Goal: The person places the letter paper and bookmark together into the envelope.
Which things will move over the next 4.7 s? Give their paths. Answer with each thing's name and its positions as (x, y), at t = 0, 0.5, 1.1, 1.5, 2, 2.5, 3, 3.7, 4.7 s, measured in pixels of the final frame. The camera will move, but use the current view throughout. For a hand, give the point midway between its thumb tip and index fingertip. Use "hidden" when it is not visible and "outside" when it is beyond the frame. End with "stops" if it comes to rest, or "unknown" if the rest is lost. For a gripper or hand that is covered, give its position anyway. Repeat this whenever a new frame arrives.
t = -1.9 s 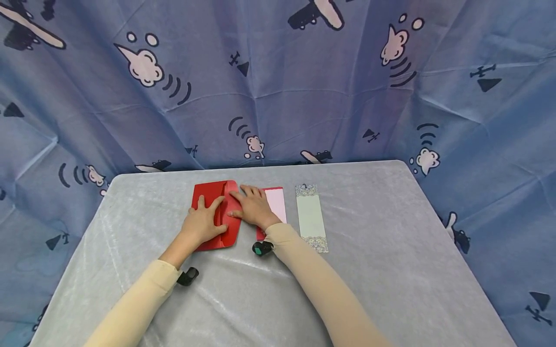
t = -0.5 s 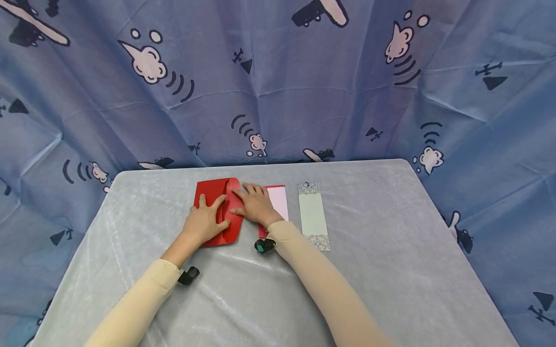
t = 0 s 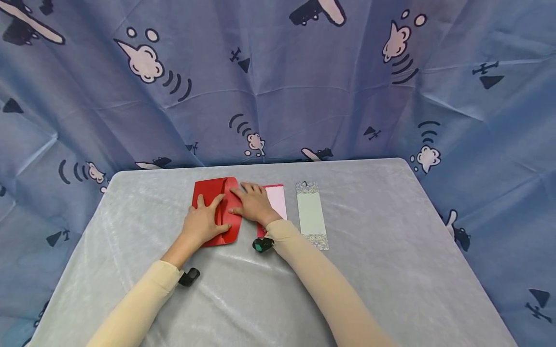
right hand: (240, 199) (240, 198) (239, 198) (240, 197) (245, 194) (260, 196) (278, 201) (287, 204) (285, 204)

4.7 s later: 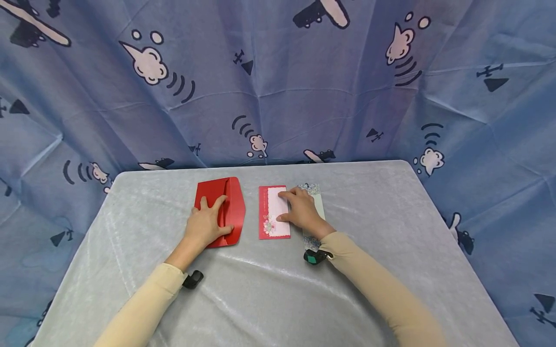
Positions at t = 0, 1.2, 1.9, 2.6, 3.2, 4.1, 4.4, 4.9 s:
red and white floral letter paper: (275, 212) (274, 211) (274, 211) (273, 212) (269, 209) (257, 208) (254, 206) (251, 201)
right hand: (287, 205) (286, 205) (285, 205) (286, 204) (285, 198) (275, 197) (271, 195) (269, 191)

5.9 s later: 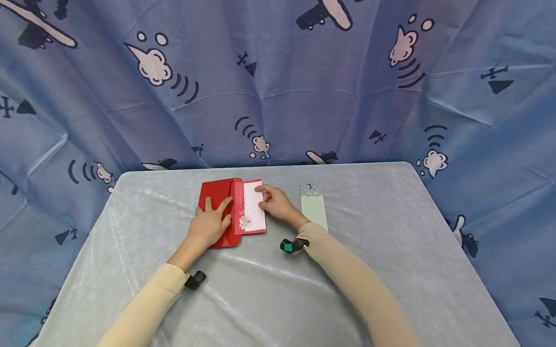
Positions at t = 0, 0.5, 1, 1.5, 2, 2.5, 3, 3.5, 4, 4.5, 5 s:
red and white floral letter paper: (249, 206) (246, 208) (243, 208) (241, 208) (239, 208) (238, 208) stops
right hand: (267, 197) (263, 198) (260, 198) (258, 198) stops

